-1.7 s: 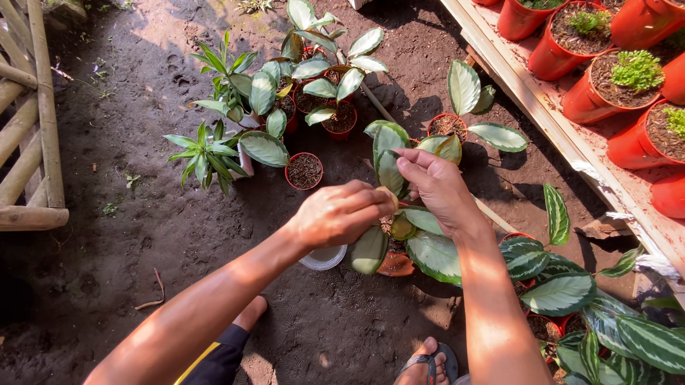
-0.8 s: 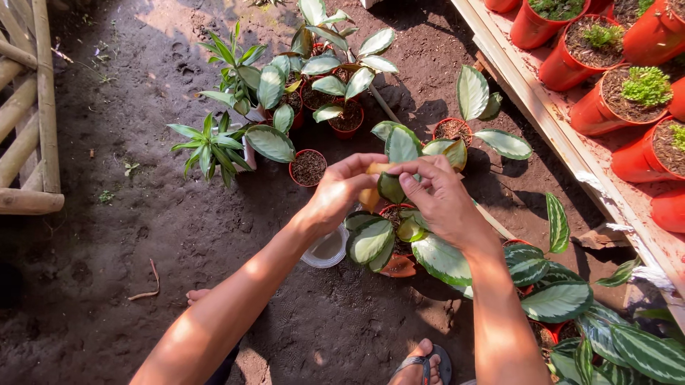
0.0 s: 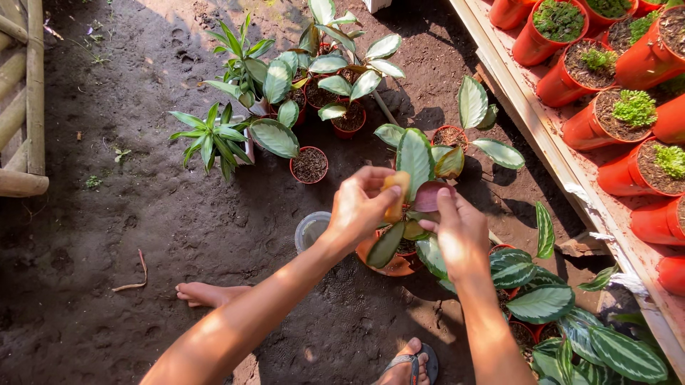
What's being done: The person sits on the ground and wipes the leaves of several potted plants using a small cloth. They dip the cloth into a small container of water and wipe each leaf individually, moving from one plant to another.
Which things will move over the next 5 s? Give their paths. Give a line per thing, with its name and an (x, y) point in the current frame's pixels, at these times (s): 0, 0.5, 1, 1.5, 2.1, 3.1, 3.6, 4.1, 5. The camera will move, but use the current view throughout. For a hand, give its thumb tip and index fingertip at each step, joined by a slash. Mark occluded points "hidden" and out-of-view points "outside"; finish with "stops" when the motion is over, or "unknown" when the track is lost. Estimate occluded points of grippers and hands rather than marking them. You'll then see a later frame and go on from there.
small yellow sponge cloth: (395, 195) (430, 195) (408, 195) (421, 198) (438, 197) (349, 226) (321, 234) (319, 237) (400, 161)
left hand: (400, 189)/(396, 175) (426, 203)/(421, 193) (414, 197)/(406, 191) (423, 201)/(416, 193) (439, 191)/(432, 181) (329, 239)/(329, 237) (324, 241)/(325, 229) (318, 238)/(323, 230) (386, 191)/(405, 175)
right hand: (442, 188)/(427, 189) (452, 185)/(425, 190) (456, 188)/(433, 188) (454, 186)/(431, 185) (486, 181)/(419, 181) (431, 186)/(435, 170) (421, 186)/(419, 168) (416, 183)/(415, 179) (425, 176)/(401, 182)

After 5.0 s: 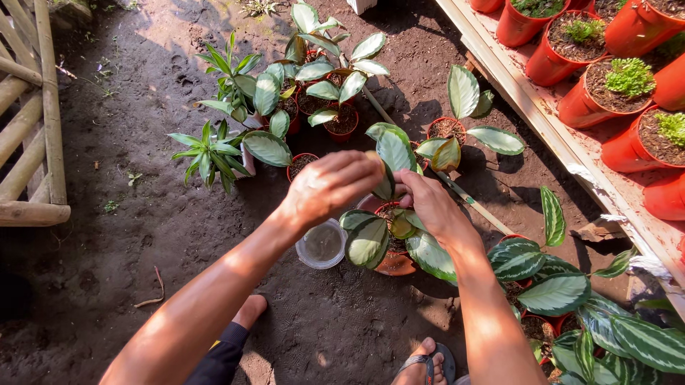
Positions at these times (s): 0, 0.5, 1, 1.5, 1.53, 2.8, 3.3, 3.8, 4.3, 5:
small yellow sponge cloth: (372, 159) (366, 147) (379, 175) (375, 156) (367, 147) (384, 172) (404, 188) (337, 179) (324, 205) (312, 231)
left hand: (362, 191)/(378, 173) (359, 180)/(374, 161) (368, 198)/(381, 177) (375, 189)/(384, 158) (373, 186)/(381, 156) (371, 196)/(384, 178) (386, 210)/(407, 194) (327, 186)/(338, 173) (322, 250)/(324, 249) (314, 233)/(318, 222)
right hand: (406, 171)/(386, 179) (409, 165)/(387, 179) (379, 193)/(376, 174) (380, 189)/(376, 176) (380, 188)/(376, 174) (409, 164)/(395, 171) (411, 167)/(401, 176) (422, 157)/(414, 146) (354, 292)/(363, 312) (375, 251)/(373, 257)

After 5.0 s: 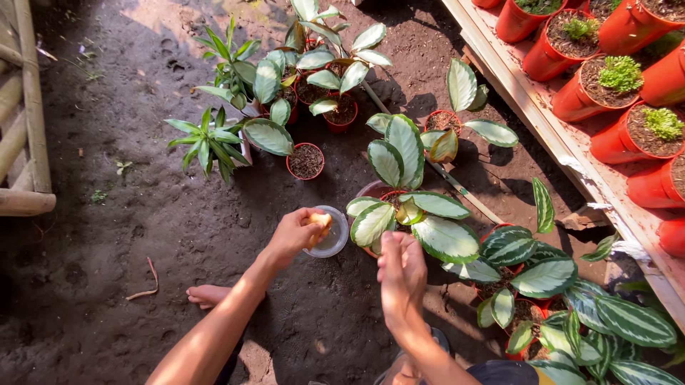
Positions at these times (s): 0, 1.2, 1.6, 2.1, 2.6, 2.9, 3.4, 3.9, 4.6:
small yellow sponge cloth: (319, 221) hidden hidden hidden (378, 271) (328, 239) (325, 234) (321, 228) hidden
left hand: (322, 223)/(325, 213) (358, 265)/(379, 255) (388, 241)/(404, 221) (377, 232)/(396, 217) (358, 279)/(373, 268) (328, 241)/(332, 231) (335, 239)/(338, 232) (325, 232)/(325, 220) (364, 229)/(374, 215)
right hand: (390, 237)/(385, 243) (399, 222)/(391, 214) (415, 222)/(390, 213) (399, 226)/(391, 213) (417, 221)/(397, 213) (415, 262)/(383, 260) (349, 260)/(346, 251) (379, 227)/(377, 213) (396, 208)/(378, 202)

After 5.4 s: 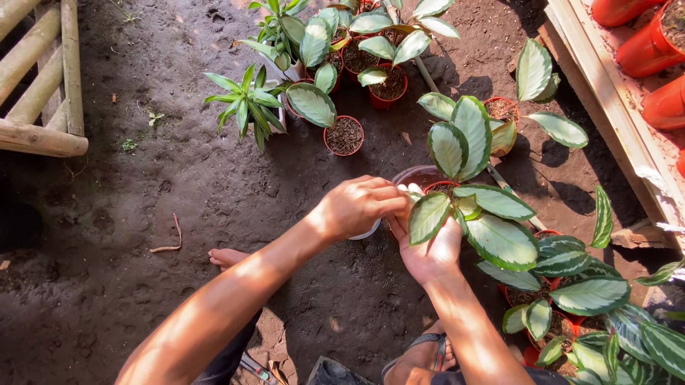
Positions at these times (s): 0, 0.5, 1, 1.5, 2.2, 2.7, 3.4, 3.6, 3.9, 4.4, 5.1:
small yellow sponge cloth: hidden hidden hidden hidden hidden hidden hidden hidden hidden (398, 222) (382, 217)
left hand: (390, 212)/(403, 208) (404, 211)/(419, 204) (414, 216)/(428, 207) (398, 218)/(413, 215) (409, 208)/(422, 198) (377, 213)/(397, 208) (406, 217)/(423, 208) (410, 214)/(425, 204) (411, 221)/(426, 210) (378, 217)/(395, 217) (417, 218)/(428, 206)

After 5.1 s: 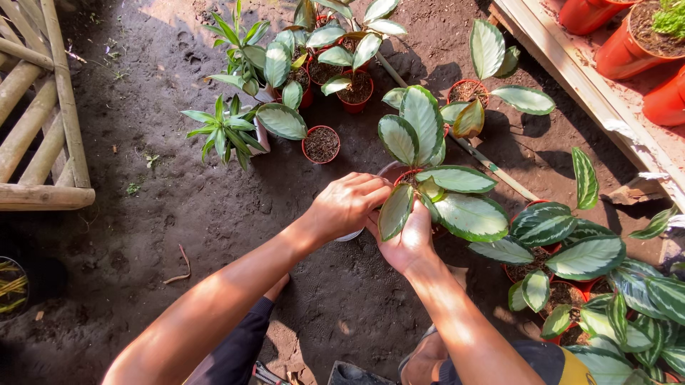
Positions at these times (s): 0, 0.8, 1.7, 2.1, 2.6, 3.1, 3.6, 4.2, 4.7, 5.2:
small yellow sponge cloth: (351, 212) (340, 209) (369, 206) (383, 199) (387, 199) (410, 195) (405, 190) (405, 178) (392, 194) (400, 179)
left hand: (379, 208)/(387, 194) (340, 206)/(343, 188) (368, 200)/(374, 184) (379, 194)/(381, 179) (383, 195)/(384, 179) (411, 189)/(405, 180) (400, 183)/(395, 171) (403, 173)/(405, 152) (389, 184)/(387, 176) (397, 171)/(397, 155)
right hand: (407, 190)/(383, 184) (408, 196)/(381, 190) (388, 204)/(395, 198) (396, 190)/(397, 170) (413, 169)/(416, 167) (423, 170)/(420, 177) (415, 167)/(411, 162) (423, 177)/(412, 163) (415, 175)/(416, 165) (422, 185)/(407, 167)

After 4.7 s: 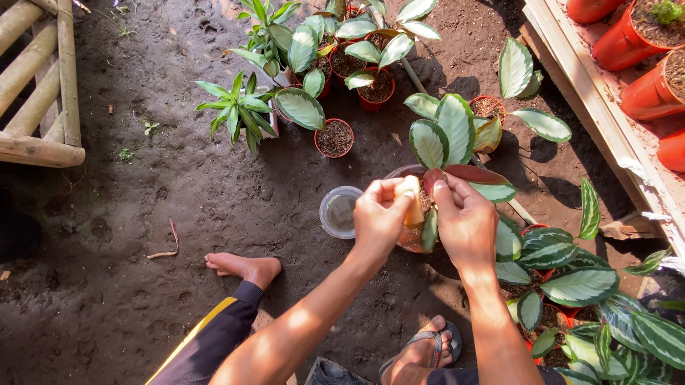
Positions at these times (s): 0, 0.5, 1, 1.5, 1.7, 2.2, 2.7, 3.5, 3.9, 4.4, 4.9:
small yellow sponge cloth: (410, 200) (423, 187) (406, 200) (428, 191) (425, 187) (366, 198) (353, 168) (373, 195) (361, 200) (350, 204) (342, 208)
left hand: (410, 190)/(406, 181) (422, 178)/(422, 162) (405, 192)/(401, 185) (426, 186)/(424, 173) (423, 181)/(425, 165) (357, 189)/(356, 177) (361, 169)/(364, 153) (365, 203)/(376, 196) (341, 226)/(340, 216) (345, 211)/(340, 208) (343, 206)/(346, 201)
right hand: (440, 184)/(439, 174) (445, 195)/(429, 174) (438, 185)/(436, 174) (455, 194)/(437, 173) (444, 204)/(436, 182) (439, 193)/(440, 179) (366, 210)/(358, 215) (426, 207)/(400, 201) (505, 210)/(500, 219) (513, 175)/(478, 182) (490, 183)/(470, 186)

